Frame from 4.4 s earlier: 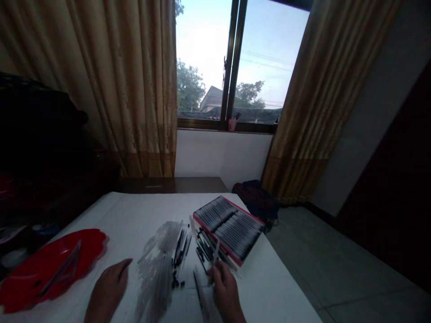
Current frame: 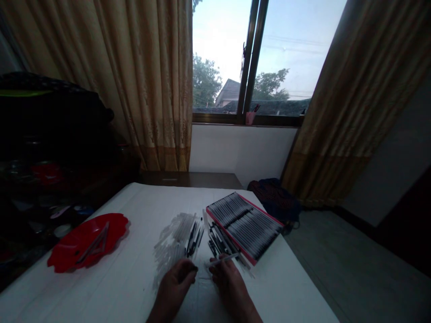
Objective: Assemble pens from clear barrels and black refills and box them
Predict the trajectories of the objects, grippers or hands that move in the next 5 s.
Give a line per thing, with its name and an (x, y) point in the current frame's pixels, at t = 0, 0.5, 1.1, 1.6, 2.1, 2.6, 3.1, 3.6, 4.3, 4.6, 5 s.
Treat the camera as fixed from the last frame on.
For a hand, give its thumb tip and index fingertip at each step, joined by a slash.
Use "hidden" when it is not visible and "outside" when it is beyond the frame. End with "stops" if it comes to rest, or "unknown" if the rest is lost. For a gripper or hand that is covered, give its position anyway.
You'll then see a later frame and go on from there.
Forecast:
clear pen barrel: (224, 259) (217, 265) (216, 269) (206, 269) (205, 270) (204, 269) (203, 271) (201, 271) (199, 273) (196, 273) (208, 262)
small black pen end plug: (195, 268) (195, 273) (196, 276) (187, 273) hidden hidden hidden hidden hidden hidden hidden
left hand: (194, 271)/(196, 270) (197, 278)/(195, 274) (196, 278)/(198, 276) (187, 277)/(188, 276) (188, 277)/(188, 277) (187, 278)/(188, 278) (187, 280)/(188, 278) (184, 270)/(181, 290) (184, 278)/(180, 290) (181, 285)/(179, 293) (169, 270)/(171, 271)
right hand: (222, 260)/(219, 258) (214, 264)/(214, 263) (211, 266)/(213, 273) (219, 261)/(218, 267) (218, 261)/(218, 269) (216, 264)/(213, 260) (215, 264)/(214, 269) (214, 263)/(212, 267) (211, 262)/(209, 270) (208, 260)/(205, 273) (205, 257)/(198, 261)

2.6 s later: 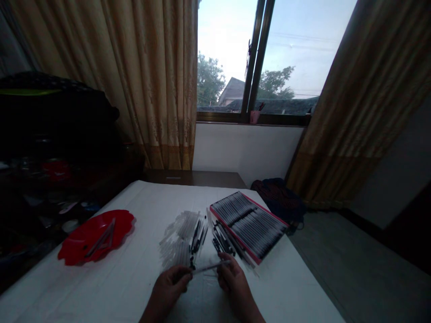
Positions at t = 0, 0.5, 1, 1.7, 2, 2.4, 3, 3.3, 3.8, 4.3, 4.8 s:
clear pen barrel: (209, 266) (208, 268) (206, 268) (204, 270) (201, 270) (212, 259) (202, 256) (198, 259) (193, 269) (187, 269) (186, 271)
clear pen cap: hidden hidden hidden hidden hidden hidden (165, 250) (161, 247) (165, 257) (173, 260) (171, 264)
left hand: (193, 274)/(193, 274) (193, 276)/(193, 275) (189, 266)/(187, 286) (189, 274)/(185, 286) (186, 281)/(185, 289) (175, 266)/(176, 268) (162, 256)/(167, 253) (159, 254)/(163, 249) (163, 256)/(163, 251) (174, 259)/(172, 257) (171, 260)/(169, 260)
right hand: (221, 262)/(218, 258) (221, 261)/(218, 266) (219, 261)/(216, 264) (216, 260)/(214, 267) (213, 257)/(210, 270) (210, 254)/(203, 258) (205, 259)/(202, 263) (201, 263)/(197, 266) (196, 273)/(191, 269) (193, 275)/(186, 272) (192, 278)/(186, 275)

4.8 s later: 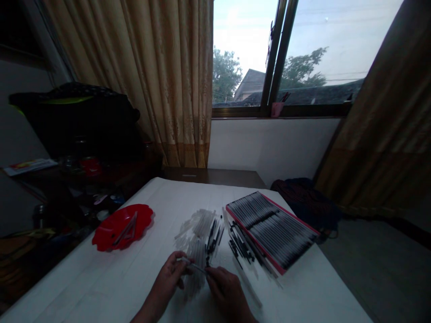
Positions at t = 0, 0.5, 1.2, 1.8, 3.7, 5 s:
clear pen barrel: (201, 270) (203, 270) (199, 254) (198, 258) (293, 230) hidden
clear pen cap: (187, 261) (190, 264) (190, 252) (190, 255) hidden hidden
clear pen barrel: (251, 291) (251, 291) (251, 291) (251, 291) (251, 291) (242, 274)
left hand: (187, 258)/(185, 257) (193, 267)/(193, 265) (191, 251)/(191, 253) (193, 253)/(191, 258) (181, 240)/(182, 241) (184, 242)/(185, 243)
right hand: (208, 277)/(202, 274) (210, 278)/(205, 275) (206, 263)/(202, 263) (206, 264)/(204, 269) (292, 224)/(288, 223) (255, 290)/(250, 281)

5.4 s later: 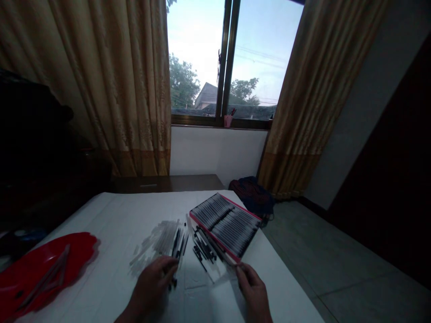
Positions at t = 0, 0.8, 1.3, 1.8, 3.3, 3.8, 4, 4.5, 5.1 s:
clear pen barrel: (233, 262) (220, 274) (206, 280) (203, 282) (196, 283) (196, 284) (195, 283) (214, 269) (209, 258)
black pen refill: (176, 260) (188, 239) (189, 253) (188, 256) (179, 257) (184, 266) (188, 268) hidden hidden
left hand: (176, 266)/(179, 264) (191, 241)/(192, 242) (186, 238)/(184, 240) (185, 242)/(183, 243) (175, 241)/(171, 243) (181, 249)/(179, 250) (189, 256)/(187, 259) (189, 264)/(196, 262) (198, 253)/(201, 253)
right hand: (237, 267)/(235, 268) (219, 282)/(213, 269) (206, 285)/(200, 276) (204, 285)/(198, 277) (199, 290)/(191, 281) (199, 291)/(192, 281) (198, 290)/(191, 280) (213, 273)/(209, 263) (215, 274)/(208, 260)

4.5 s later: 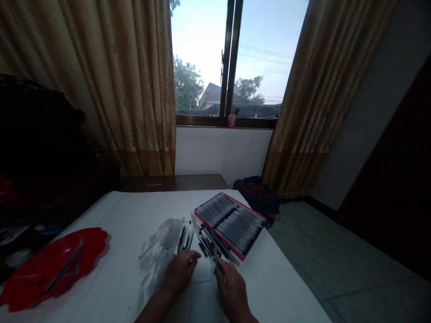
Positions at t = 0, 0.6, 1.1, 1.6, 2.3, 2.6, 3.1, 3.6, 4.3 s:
clear pen barrel: (218, 265) (214, 254) (208, 262) (204, 264) (202, 268) (202, 268) (202, 269) (203, 270) (203, 272)
small black pen end plug: hidden (202, 249) (198, 251) (196, 255) (192, 260) (191, 259) (192, 260) (194, 262) hidden
left hand: (195, 260)/(202, 258) (203, 249)/(206, 250) (198, 252)/(198, 248) (196, 256)/(196, 253) (193, 261)/(193, 260) (192, 257)/(189, 257) (196, 263)/(193, 256) (194, 259)/(194, 258) (195, 266)/(195, 265)
right hand: (218, 268)/(213, 259) (220, 270)/(213, 256) (215, 273)/(208, 261) (212, 273)/(206, 263) (211, 279)/(203, 267) (211, 278)/(203, 267) (210, 277)/(203, 266) (210, 276)/(204, 266) (208, 282)/(208, 272)

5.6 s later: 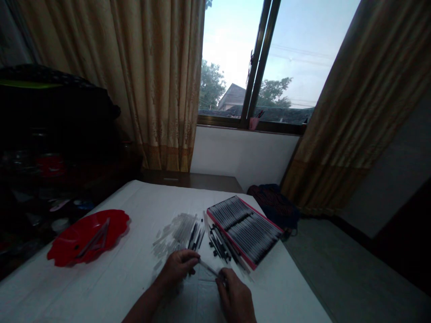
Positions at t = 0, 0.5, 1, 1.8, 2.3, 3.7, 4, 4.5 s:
clear pen barrel: (210, 270) (209, 269) (211, 268) (211, 269) (214, 261) (218, 254) (198, 260) (185, 256)
clear pen cap: hidden hidden hidden hidden hidden (172, 241) (177, 246) (176, 255)
left hand: (200, 259)/(199, 259) (199, 257)/(197, 258) (199, 258)/(198, 259) (198, 257)/(196, 264) (201, 262)/(200, 263) (171, 242)/(175, 241) (175, 250)/(180, 246) (174, 257)/(177, 254)
right hand: (220, 278)/(218, 275) (221, 278)/(216, 275) (224, 274)/(219, 278) (223, 272)/(221, 285) (230, 261)/(227, 259) (220, 259)/(216, 253) (197, 263)/(191, 257) (187, 261)/(178, 263)

